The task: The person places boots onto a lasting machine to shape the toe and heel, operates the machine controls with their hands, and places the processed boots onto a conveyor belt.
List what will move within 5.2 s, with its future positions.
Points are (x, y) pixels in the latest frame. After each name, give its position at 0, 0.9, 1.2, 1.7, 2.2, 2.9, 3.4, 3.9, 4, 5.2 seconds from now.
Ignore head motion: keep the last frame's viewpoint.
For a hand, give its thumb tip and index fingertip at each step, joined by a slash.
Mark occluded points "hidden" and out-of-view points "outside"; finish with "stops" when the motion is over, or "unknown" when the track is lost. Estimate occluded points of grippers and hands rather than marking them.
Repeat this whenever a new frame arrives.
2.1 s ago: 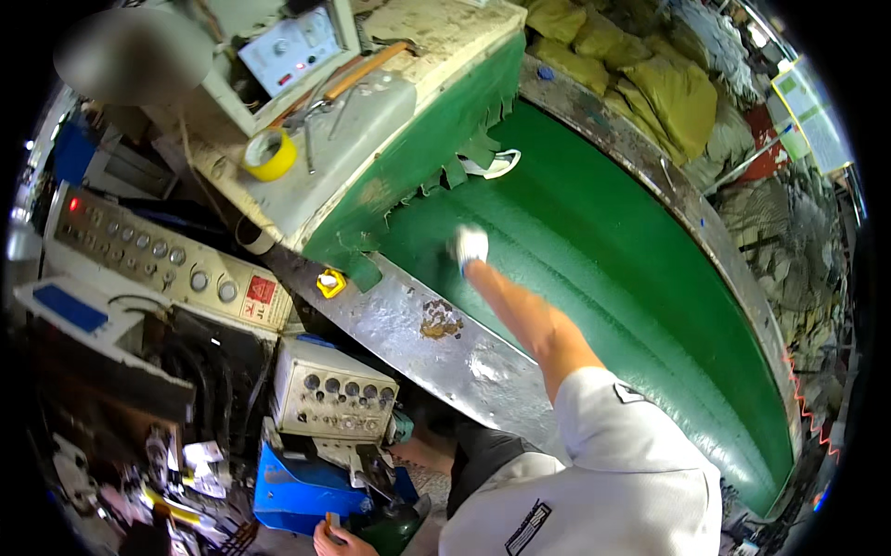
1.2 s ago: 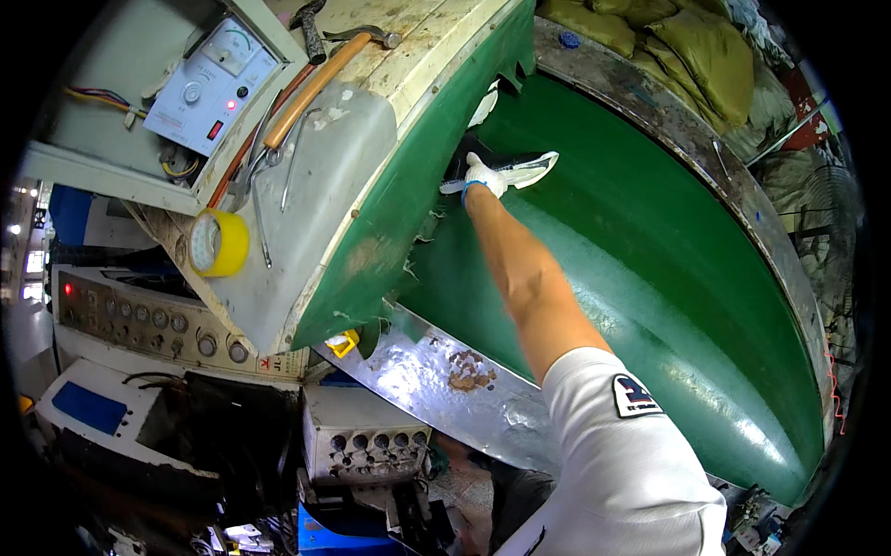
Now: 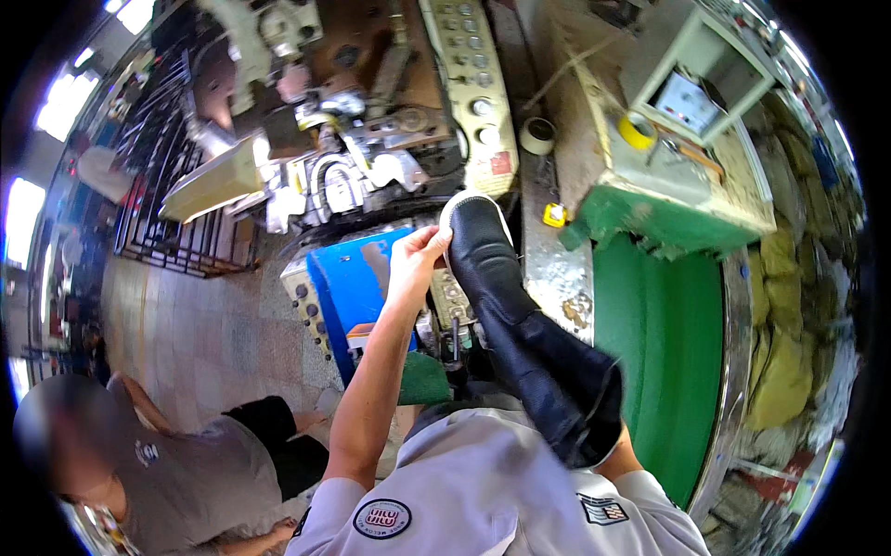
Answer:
black leather boot: (526, 334) (383, 324) (369, 279) (304, 289) (310, 297) (294, 320) (298, 352) (256, 394) (253, 397) (252, 417)
left hand: (447, 229)/(456, 229) (318, 219)/(341, 215) (302, 241)/(322, 251) (323, 301)/(339, 289) (341, 315)/(353, 295) (306, 284)/(317, 268) (322, 303)/(328, 309) (285, 329)/(302, 336) (282, 331)/(299, 338) (281, 361)/(295, 361)
right hand: (514, 286)/(489, 283) (409, 272)/(395, 278) (397, 297)/(414, 242) (446, 315)/(397, 260) (453, 314)/(397, 263) (448, 318)/(386, 281) (437, 336)/(374, 316) (384, 345)/(342, 352) (380, 346)/(340, 353) (370, 355)/(335, 365)

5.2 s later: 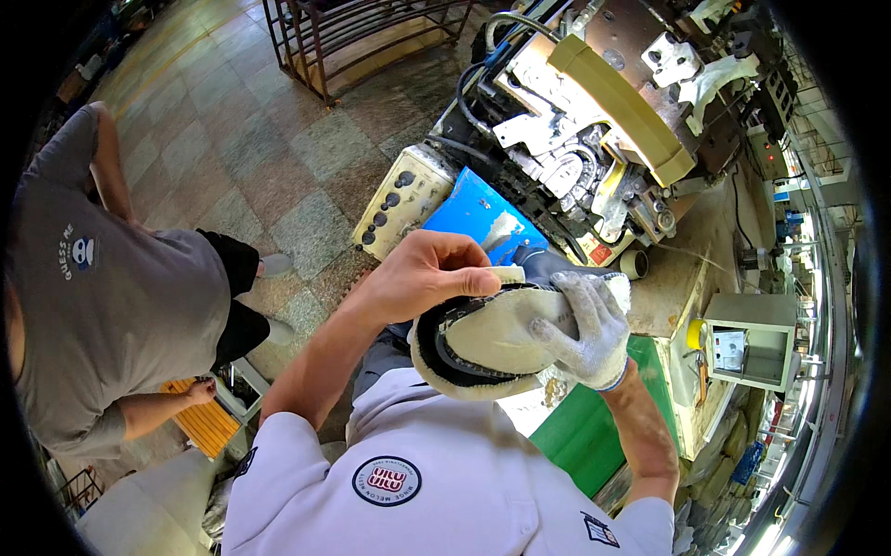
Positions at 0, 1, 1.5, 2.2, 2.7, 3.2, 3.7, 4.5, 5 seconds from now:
black leather boot: (501, 327) (505, 329) (499, 329) (505, 336) (505, 335) (502, 332) (575, 275) (576, 360) (527, 329)
left hand: (491, 270)/(487, 279) (474, 292)/(479, 288) (478, 314)/(478, 302) (464, 321)/(479, 301) (441, 321)/(473, 290) (422, 309)/(472, 282) (585, 210)/(605, 186) (581, 252)/(574, 250) (536, 192)/(538, 202)
right hand: (546, 334)/(530, 322) (540, 342)/(530, 331) (532, 342)/(524, 329) (529, 349)/(522, 336) (526, 350)/(528, 331) (528, 344)/(526, 330) (589, 306)/(634, 237) (582, 341)/(588, 322) (531, 290)/(535, 276)

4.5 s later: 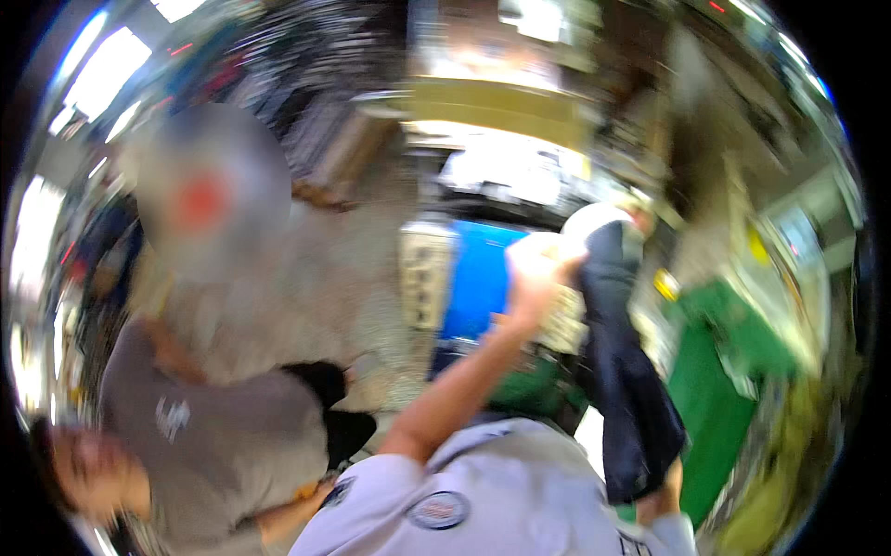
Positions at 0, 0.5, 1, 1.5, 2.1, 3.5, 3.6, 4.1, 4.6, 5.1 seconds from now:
black leather boot: (622, 354) (575, 340) (525, 287) (505, 274) (496, 262) (504, 276) (504, 277) (508, 270) (533, 264) (546, 255)
left hand: (574, 251)/(568, 252) (512, 214)/(521, 221) (496, 204)/(500, 202) (491, 243)/(496, 240) (482, 241)/(490, 240) (488, 271)/(499, 275) (489, 268)/(500, 273) (484, 248)/(499, 252) (469, 263)/(481, 243) (539, 320)/(509, 269)
right hand: (621, 333)/(626, 306) (558, 304)/(559, 288) (555, 235)/(550, 231) (546, 220)/(541, 210) (545, 218)/(556, 200) (544, 232)/(542, 229) (543, 232)/(539, 229) (543, 233)/(540, 228) (584, 297)/(589, 286) (595, 344)/(599, 330)

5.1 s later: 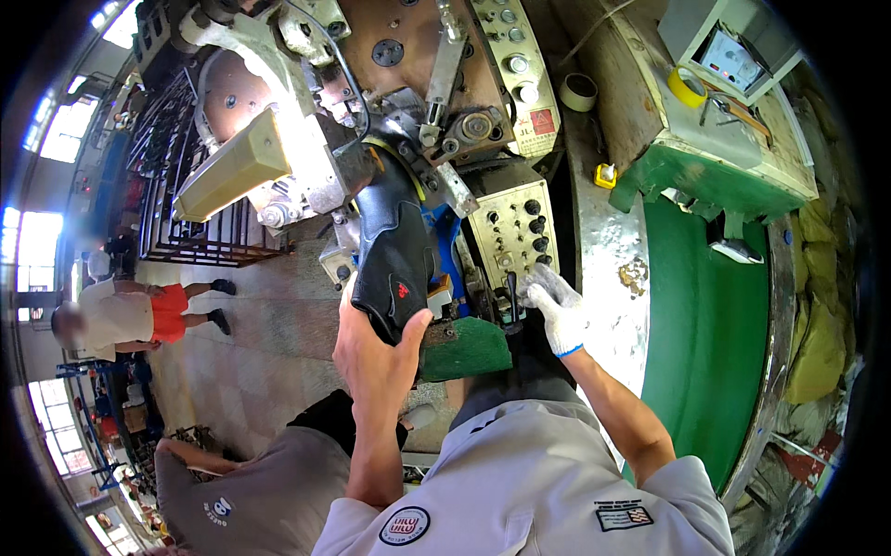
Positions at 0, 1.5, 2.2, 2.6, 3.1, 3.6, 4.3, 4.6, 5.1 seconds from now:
black leather boot: (393, 247) (385, 256) (468, 295) (506, 243) (493, 325) (530, 333) (564, 343) (587, 343) (674, 356)
left hand: (417, 315)/(363, 281) (392, 304)/(381, 276) (410, 361)/(404, 330) (478, 299)/(453, 221) (433, 289)/(461, 254) (480, 221)/(523, 228) (560, 255)/(555, 239) (595, 276)/(590, 256) (635, 290)/(625, 247)
right hand: (532, 288)/(538, 267) (524, 275)/(528, 258) (550, 267)/(500, 247) (467, 324)/(545, 232) (522, 310)/(503, 201) (546, 311)/(523, 212) (571, 323)/(561, 225) (599, 321)/(591, 237) (693, 330)/(679, 293)

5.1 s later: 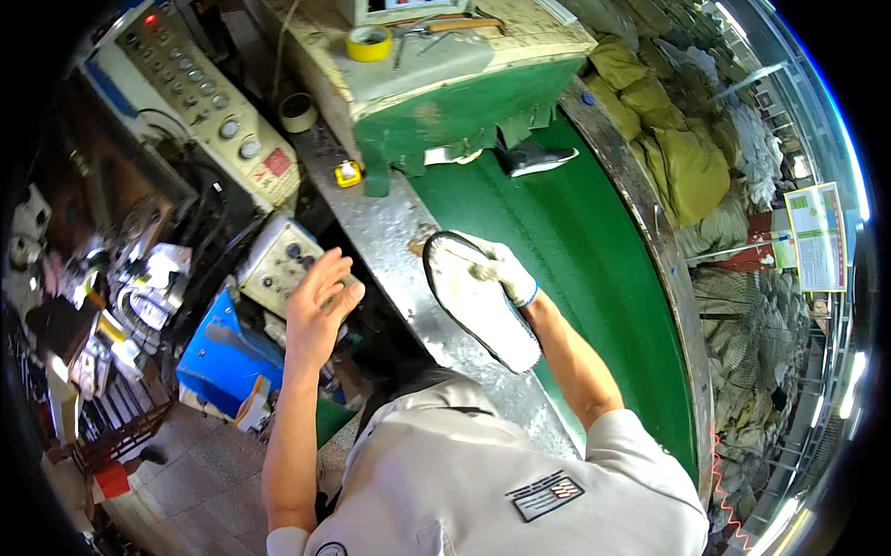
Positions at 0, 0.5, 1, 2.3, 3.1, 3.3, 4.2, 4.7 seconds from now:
black leather boot: (480, 303) (558, 289) (552, 280) (581, 310) stops
black leather boot: (532, 157) (532, 157) (532, 157) (532, 210) (287, 350) (257, 362) (248, 397) (252, 405)
left hand: (365, 286)/(344, 250) (590, 282)/(571, 207) (527, 289)/(511, 239) (311, 379)/(303, 379) (209, 311)/(216, 312) (173, 337)/(187, 341) (143, 319)/(149, 310) (183, 321)/(176, 316)
right hand: (473, 272)/(448, 242) (561, 273)/(518, 254) (567, 254)/(542, 240) (554, 217)/(542, 215) (282, 299)/(276, 300) (242, 316)/(235, 324) (215, 352)/(224, 353) (203, 377)/(227, 370)

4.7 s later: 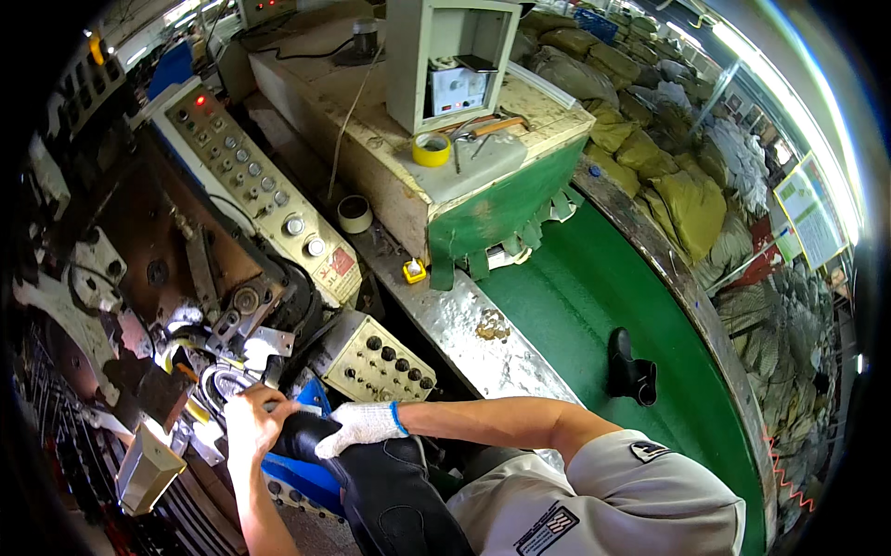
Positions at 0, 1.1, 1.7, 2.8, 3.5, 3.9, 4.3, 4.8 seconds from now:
black leather boot: (373, 480) (399, 462) (336, 470) (297, 478) (308, 471) (313, 460) (316, 458) (321, 458)
left hand: (290, 405)/(280, 401) (237, 403)/(257, 414) (249, 433)/(247, 427) (266, 426)/(268, 419) (276, 428)/(279, 421) (281, 424)/(285, 417) (282, 426)/(286, 419) (282, 442)/(287, 435)
right hand: (321, 457)/(338, 451) (353, 422)/(343, 424) (296, 404)/(295, 408) (265, 411)/(268, 381) (276, 406)/(278, 395) (284, 404)/(287, 402) (287, 403)/(291, 405) (293, 403)/(296, 406)

